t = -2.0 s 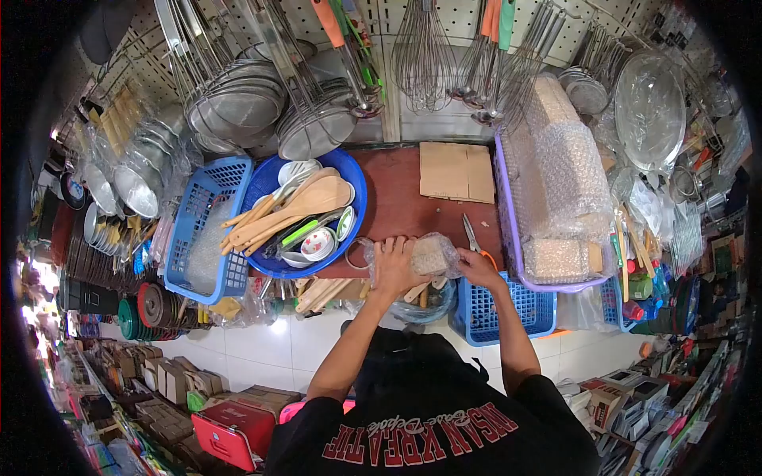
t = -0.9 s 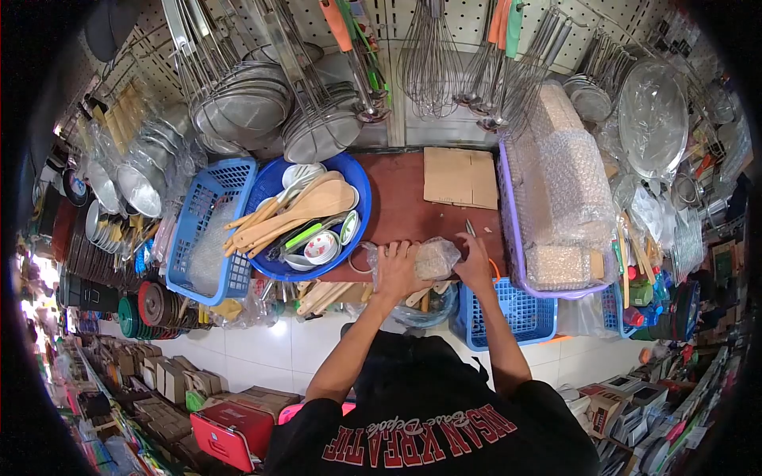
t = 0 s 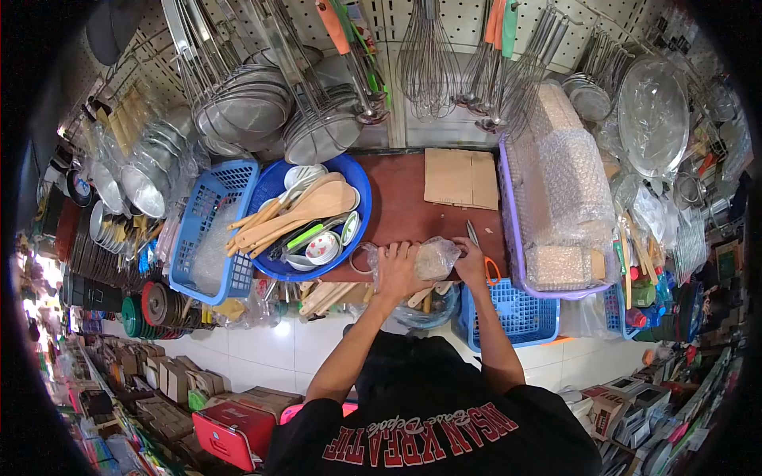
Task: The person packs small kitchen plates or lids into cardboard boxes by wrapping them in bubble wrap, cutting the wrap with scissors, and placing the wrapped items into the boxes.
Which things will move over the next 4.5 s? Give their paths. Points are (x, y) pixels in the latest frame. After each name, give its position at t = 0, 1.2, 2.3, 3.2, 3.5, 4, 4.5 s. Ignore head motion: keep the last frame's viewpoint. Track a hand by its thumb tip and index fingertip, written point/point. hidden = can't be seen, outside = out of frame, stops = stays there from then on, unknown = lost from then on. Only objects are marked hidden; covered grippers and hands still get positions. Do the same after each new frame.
bubble-wrapped cardboard box: (421, 261) (416, 260) (411, 274) (420, 335) (476, 344) (620, 310) (652, 230)
left hand: (432, 283)/(417, 245) (430, 282)/(416, 240) (408, 289)/(383, 250) (420, 355)/(408, 328) (469, 364)/(459, 330) (601, 342)/(589, 292) (633, 253)/(618, 221)
right hand: (451, 253)/(453, 239) (425, 250)/(428, 240) (426, 294)/(437, 257) (432, 370)/(451, 334) (481, 373)/(493, 343) (610, 335)/(604, 318) (649, 246)/(633, 247)

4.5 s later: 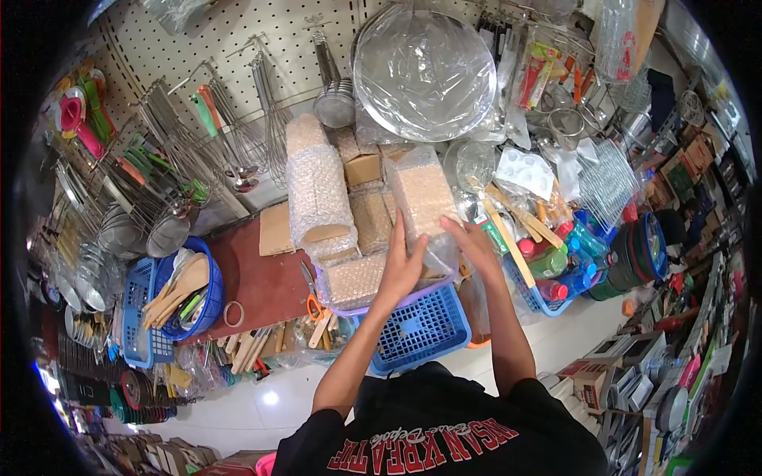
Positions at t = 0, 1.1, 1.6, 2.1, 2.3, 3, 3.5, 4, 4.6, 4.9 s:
bubble-wrapped cardboard box: (424, 202) (370, 200) (369, 203) (368, 199) (368, 199) hidden hidden hidden hidden hidden
small folding cardboard box: (277, 228) (277, 228) (277, 228) (277, 228) (277, 228) (277, 228) (283, 236) (264, 296) (258, 291) (253, 290)
left hand: (425, 238)/(397, 211) (309, 249)/(304, 242) (306, 250)/(305, 241) (313, 294)/(315, 287) (310, 306)/(313, 302) (265, 266)/(261, 261) (264, 260)/(268, 261) (245, 319)/(241, 309) (239, 303)/(234, 293) (241, 309)/(235, 295)
right hand: (443, 220)/(447, 227) (374, 210)/(395, 230) (373, 212)/(399, 206) (400, 225)/(412, 216) (388, 249)/(387, 254) (276, 276)/(281, 266) (297, 272)/(307, 266) (294, 294)/(296, 294) (287, 292)/(286, 274) (277, 289)/(275, 274)

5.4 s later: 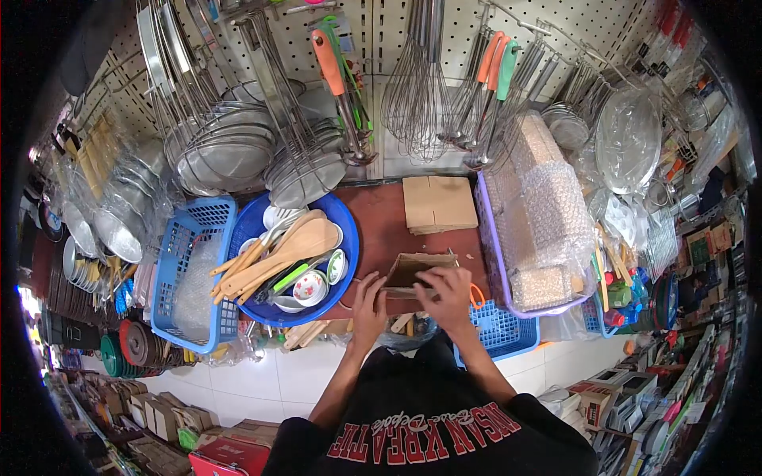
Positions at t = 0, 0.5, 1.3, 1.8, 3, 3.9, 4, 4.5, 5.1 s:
left hand: (384, 293)/(384, 279) (389, 292)/(389, 287) (387, 291)/(386, 285) (397, 294)/(379, 272) (389, 285)/(396, 283) (390, 285)/(390, 278) (393, 286)/(395, 280) (395, 292)/(403, 288) (392, 285)/(396, 281)
right hand: (421, 285)/(424, 273) (404, 301)/(399, 294) (412, 317)/(413, 312) (414, 311)/(420, 305) (467, 298)/(475, 281) (447, 305)/(444, 301) (448, 305)/(444, 301) (439, 304)/(435, 300) (438, 306)/(444, 301)

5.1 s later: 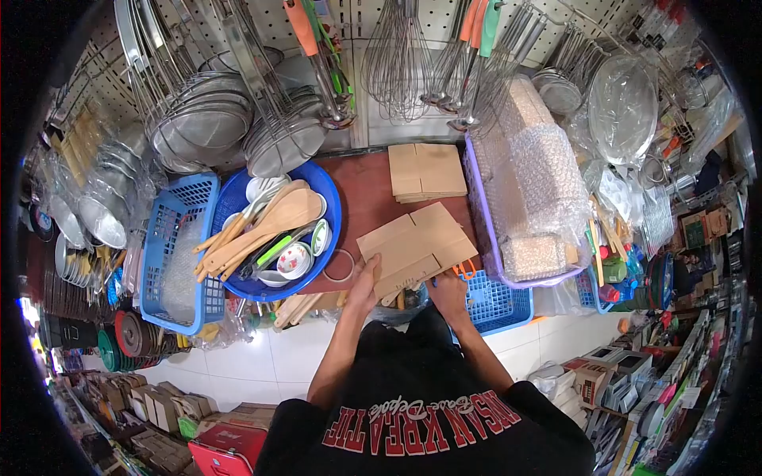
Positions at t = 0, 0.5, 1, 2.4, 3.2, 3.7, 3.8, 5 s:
small folding cardboard box: (416, 250) (411, 251) (401, 244) stops
left hand: (377, 254)/(382, 250) (374, 257)/(378, 251) (366, 263)/(365, 247) (367, 269)/(364, 253) (370, 269)/(367, 254) (371, 271)/(368, 256) (373, 272)/(370, 257) (387, 265)/(382, 242)
right hand: (426, 276)/(433, 271) (424, 291)/(423, 281) (459, 266)/(453, 263) (429, 287)/(427, 278) (431, 290)/(428, 293) (445, 269)/(451, 254) (445, 266)/(457, 246) (428, 261)/(425, 242)

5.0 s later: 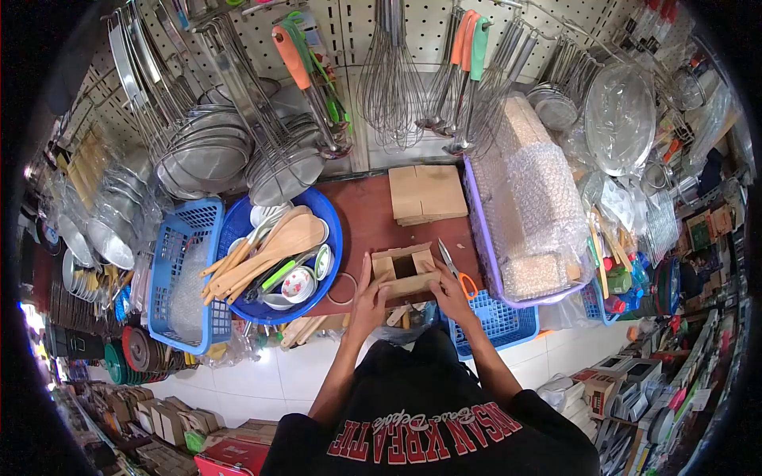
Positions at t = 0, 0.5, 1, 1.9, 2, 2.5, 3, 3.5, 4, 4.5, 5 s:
roll of clear tape: (342, 289) (342, 289) (341, 290) (370, 319) (378, 327) (418, 375) (429, 405) (418, 401) (405, 375) (393, 345) (377, 327)
left hand: (387, 290)/(382, 267) (385, 287)/(380, 273) (364, 290)/(360, 277) (374, 341)/(370, 332) (384, 349)/(379, 339) (426, 397)/(423, 387) (442, 419)/(440, 409) (435, 418)/(434, 411) (424, 396)/(427, 386) (407, 371)/(403, 356) (390, 350)/(388, 337)
right hand: (428, 284)/(425, 266) (427, 280)/(438, 256) (426, 279)/(428, 262) (428, 286)/(432, 260) (430, 290)/(434, 263) (440, 394)/(442, 383) (456, 411)/(461, 409) (449, 411)/(452, 406) (439, 388)/(445, 387) (419, 363)/(421, 351) (402, 339)/(402, 329)

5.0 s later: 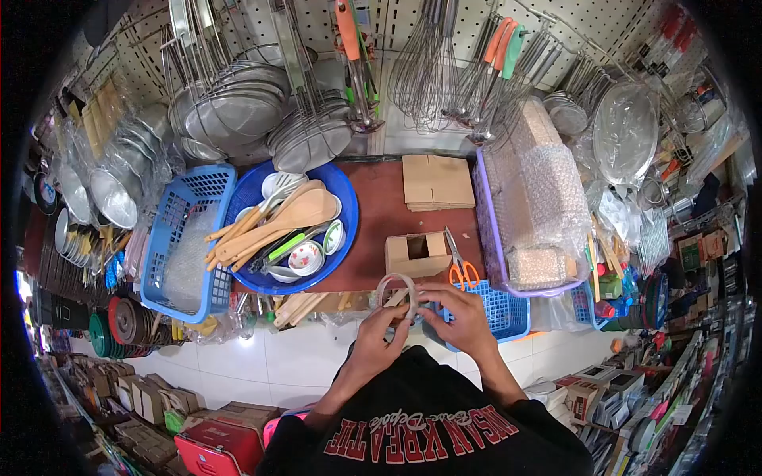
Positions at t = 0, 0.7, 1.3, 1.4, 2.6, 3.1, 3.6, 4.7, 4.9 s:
orange-handled scissors: (460, 263) (460, 263) (460, 263) (460, 263) (460, 263) (457, 268) (460, 303) (427, 313) (427, 311)
roll of clear tape: (396, 296) (393, 290) (391, 295) (389, 301) (396, 309) (376, 303) (380, 290) (384, 296) (385, 295)
left hand: (406, 322)/(405, 308) (401, 313)/(401, 297) (390, 317)/(389, 303) (393, 313)/(393, 288) (403, 310)/(404, 308) (385, 296)/(386, 294) (372, 280)/(378, 278) (381, 288)/(385, 286) (381, 287)/(385, 286)
right hand: (421, 309)/(423, 299) (421, 294)/(419, 279) (422, 289)/(420, 287) (418, 293)/(417, 290) (441, 288)/(438, 281) (455, 288)/(468, 269) (465, 331)/(468, 294) (440, 327)/(436, 303) (440, 328)/(437, 304)

